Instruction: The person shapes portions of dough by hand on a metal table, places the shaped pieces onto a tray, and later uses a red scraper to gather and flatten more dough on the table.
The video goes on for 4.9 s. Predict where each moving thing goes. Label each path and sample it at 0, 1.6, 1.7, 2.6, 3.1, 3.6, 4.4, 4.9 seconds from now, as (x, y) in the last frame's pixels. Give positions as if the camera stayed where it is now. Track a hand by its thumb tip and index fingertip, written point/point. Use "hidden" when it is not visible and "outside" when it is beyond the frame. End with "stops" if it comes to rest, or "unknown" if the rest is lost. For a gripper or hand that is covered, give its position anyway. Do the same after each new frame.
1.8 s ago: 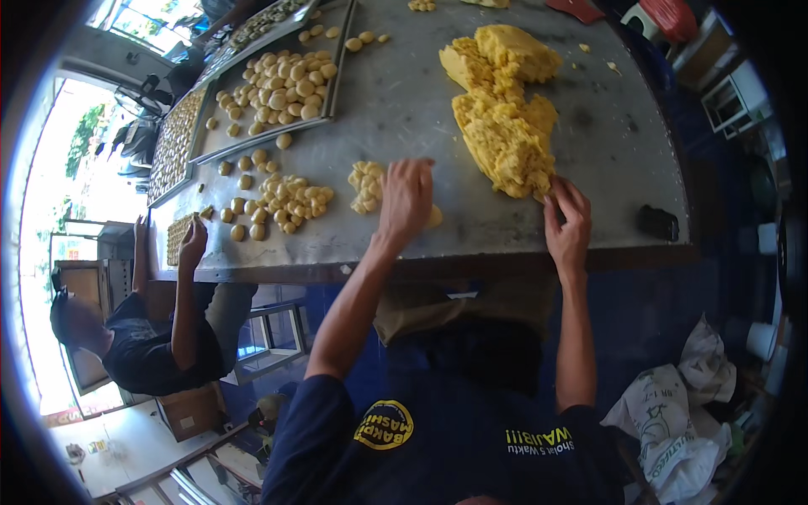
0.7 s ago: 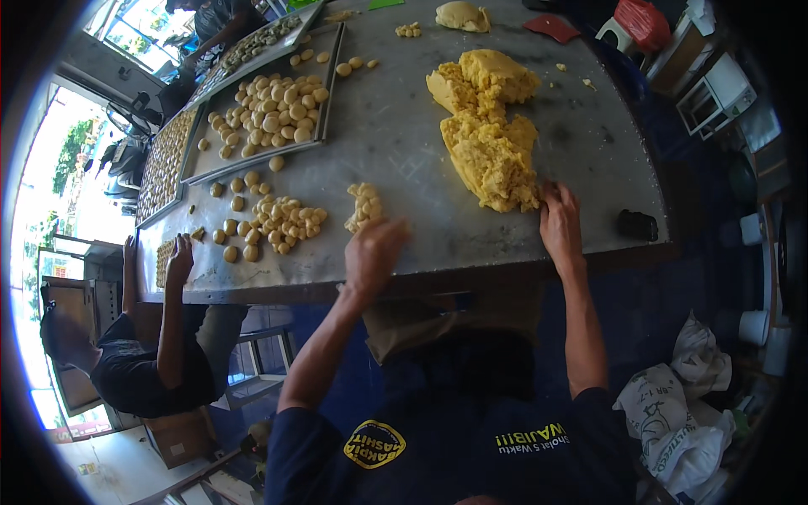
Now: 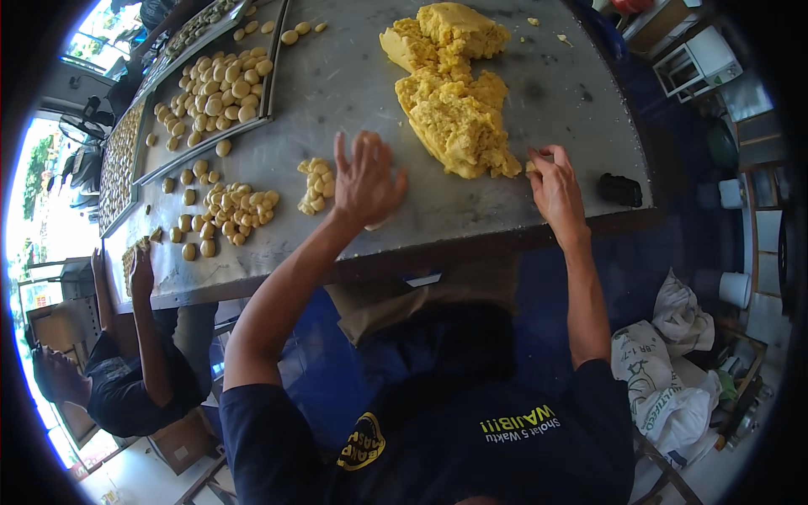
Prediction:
pale dough piece: (374, 225) (420, 198) (419, 199) (389, 199) (382, 206) (391, 206) hidden hidden
left hand: (396, 167)/(386, 151) (429, 211)/(421, 200) (432, 212)/(423, 200) (391, 197)/(401, 201) (376, 195)/(375, 196) (385, 171)/(379, 168) (305, 175)/(306, 169) (385, 203)/(371, 196)
right hand: (536, 171)/(531, 153) (425, 220)/(418, 203) (423, 223)/(416, 204) (508, 190)/(504, 169) (495, 179)/(503, 154) (500, 182)/(504, 153) (509, 172)/(503, 148) (517, 180)/(517, 154)

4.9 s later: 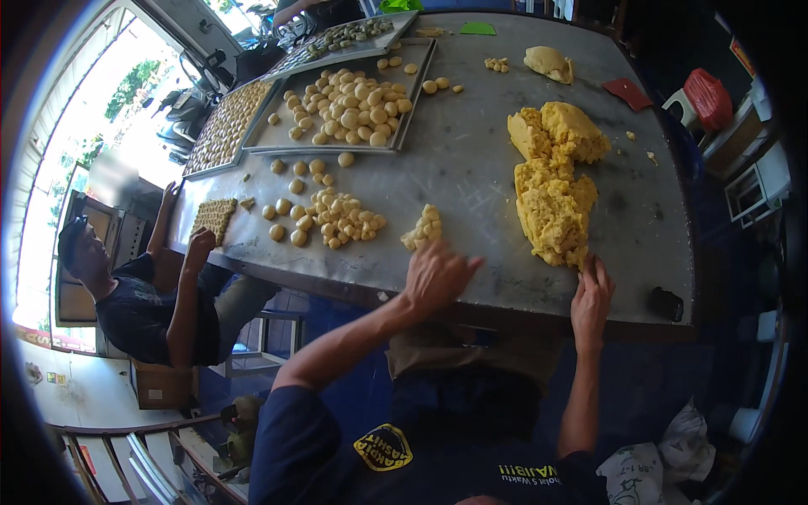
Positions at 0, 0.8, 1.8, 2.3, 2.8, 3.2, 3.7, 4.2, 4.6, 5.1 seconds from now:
pale dough piece: hidden hidden (518, 270) (508, 270) (503, 264) (498, 259) (484, 263) (471, 267) (451, 279) hidden
left hand: (473, 263)/(463, 253) (480, 239)/(473, 231) (509, 259)/(515, 259) (511, 285)/(507, 269) (518, 295)/(514, 285) (502, 257)/(505, 265) (477, 261)/(477, 257) (492, 212)/(484, 214) (446, 269)/(446, 252) (423, 222)/(426, 204)
right hand: (584, 276)/(590, 253) (589, 279)/(589, 259) (540, 286)/(549, 267) (510, 288)/(510, 273) (520, 285)/(533, 262) (572, 259)/(577, 235) (571, 274)/(580, 254) (566, 257)/(581, 225) (570, 277)/(578, 250) (576, 270)/(586, 242)

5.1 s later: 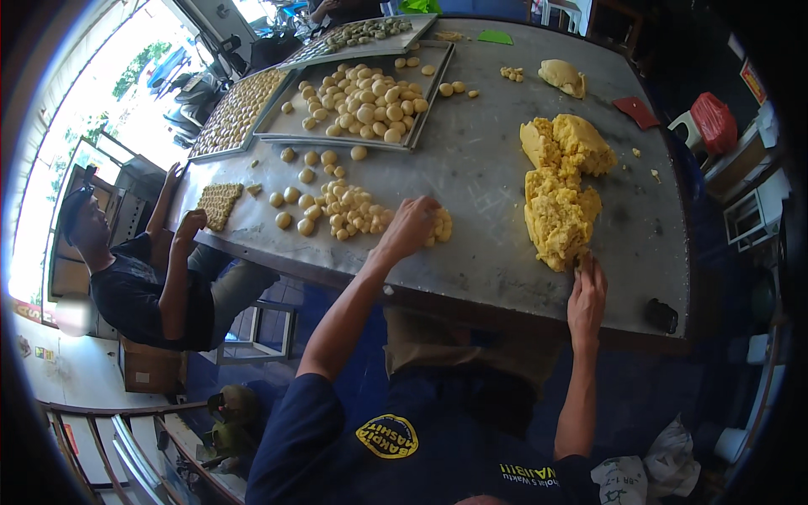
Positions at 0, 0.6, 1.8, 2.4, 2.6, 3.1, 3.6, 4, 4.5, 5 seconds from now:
pale dough piece: hidden hidden hidden (456, 261) (458, 262) (464, 265) (465, 258) (472, 260) (486, 262) (498, 274)
left hand: (433, 219)/(438, 201) (420, 214)/(418, 207) (463, 227)/(468, 206) (478, 229)/(477, 221) (480, 241)/(478, 231) (457, 256)/(453, 248) (465, 252)/(466, 248) (468, 251)/(468, 249) (479, 251)/(484, 254) (504, 277)/(504, 268)
right hand: (577, 278)/(590, 252) (572, 276)/(572, 266) (551, 250)/(558, 249) (575, 272)/(586, 257) (577, 271)/(583, 258) (584, 285)/(590, 264) (582, 287)/(582, 273) (579, 281)/(584, 266) (582, 307)/(582, 286) (506, 287)/(509, 265)

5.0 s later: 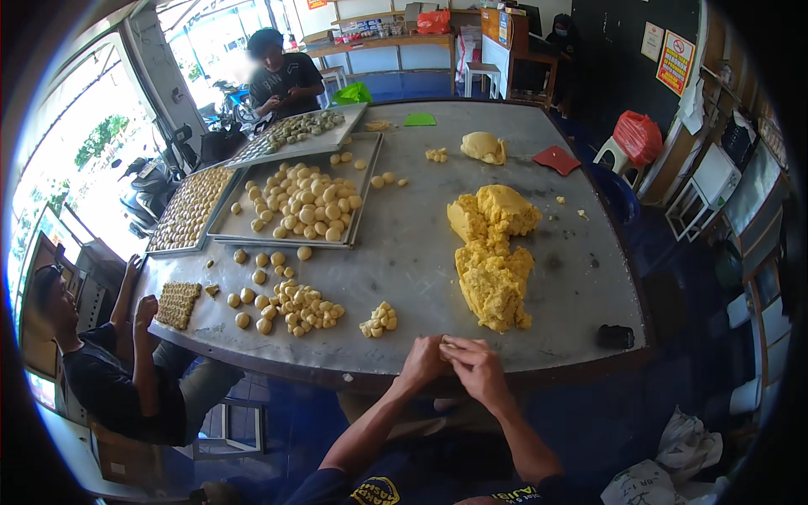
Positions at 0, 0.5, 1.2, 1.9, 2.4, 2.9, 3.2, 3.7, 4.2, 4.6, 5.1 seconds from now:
pale dough piece: (446, 347) (444, 353) hidden hidden (432, 342) (381, 282) (350, 243) hidden hidden hidden hidden
left hand: (453, 348)/(452, 341) (454, 355)/(452, 344) (463, 356)/(460, 350) (442, 343)/(442, 341) (427, 326)/(423, 325) (434, 333)/(433, 324) (364, 312)/(356, 294) (369, 315)/(369, 310) (369, 308)/(366, 305) (366, 319)/(370, 309) (448, 324)/(438, 313)
right hand: (455, 357)/(453, 337) (451, 356)/(445, 348) (469, 347)/(475, 327) (524, 329)/(522, 315) (523, 333)/(522, 313) (523, 329)/(522, 312) (513, 331)/(525, 309) (518, 325)/(518, 304) (530, 325)/(529, 306) (530, 323)/(529, 304) (537, 321)/(536, 310)

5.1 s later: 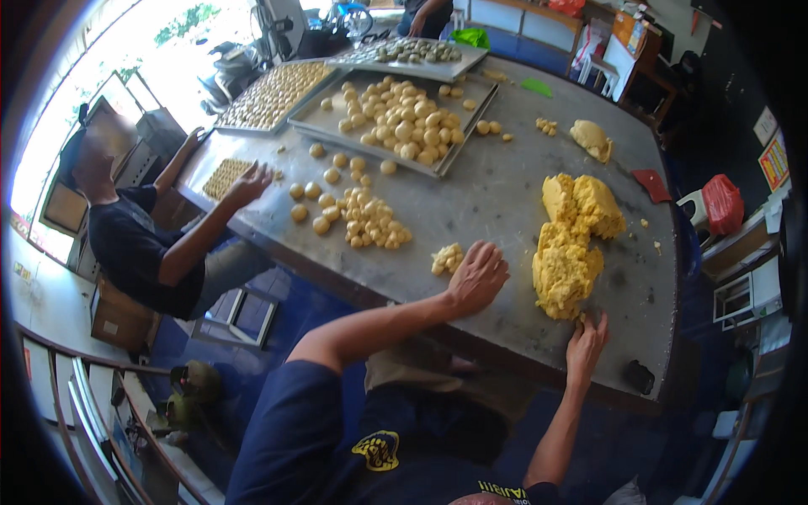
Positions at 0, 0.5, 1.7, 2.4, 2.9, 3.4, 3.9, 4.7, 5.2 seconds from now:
pale dough piece: hidden (480, 311) (517, 310) (498, 321) (489, 314) (481, 306) (473, 298) (382, 200) hidden
left hand: (504, 290)/(499, 276) (513, 286)/(514, 271) (514, 305)/(516, 300) (504, 330)/(504, 315) (497, 294)/(495, 310) (497, 306)/(497, 298) (486, 261)/(482, 264) (406, 217)/(403, 201) (423, 253)/(424, 240)
right hand: (582, 326)/(586, 315) (580, 324)/(582, 309) (523, 318)/(525, 302) (500, 319)/(512, 298) (566, 303)/(587, 278) (568, 329)/(574, 314) (570, 328)/(576, 314) (572, 326)/(583, 311) (573, 328)/(580, 307)

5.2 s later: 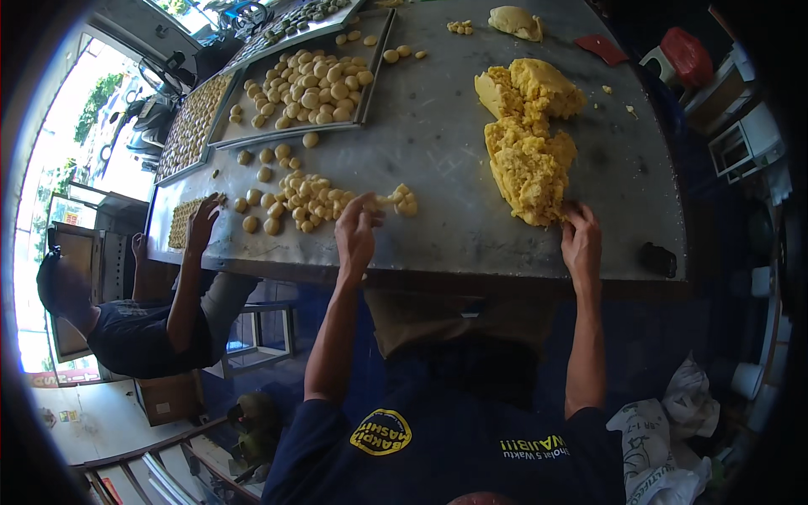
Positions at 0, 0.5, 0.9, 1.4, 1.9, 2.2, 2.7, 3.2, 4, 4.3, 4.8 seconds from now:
pale dough piece: hidden hidden hidden (436, 249) (446, 238) (448, 239) (467, 239) (473, 250) (456, 221) (460, 227) (452, 229)
small lump of yellow filling: hidden hidden hidden (579, 223) (583, 230) (563, 237) (519, 243) (473, 249) hidden hidden hidden
left hand: (376, 208)/(374, 194) (393, 182)/(389, 169) (457, 219)/(444, 207) (472, 213)/(465, 191) (443, 230)/(439, 219) (444, 227)/(440, 222) (479, 245)/(476, 239) (491, 257)/(483, 242) (458, 218)/(468, 227) (452, 215)/(467, 221) (449, 224)/(449, 223)
right hand: (566, 226)/(565, 201) (562, 227)/(560, 208) (571, 228)/(572, 205) (587, 231)/(581, 211) (586, 244)/(582, 220) (559, 247)/(562, 220) (480, 251)/(477, 231) (484, 250)/(490, 223) (546, 211)/(555, 196) (554, 242)/(555, 226) (552, 231)/(556, 217)

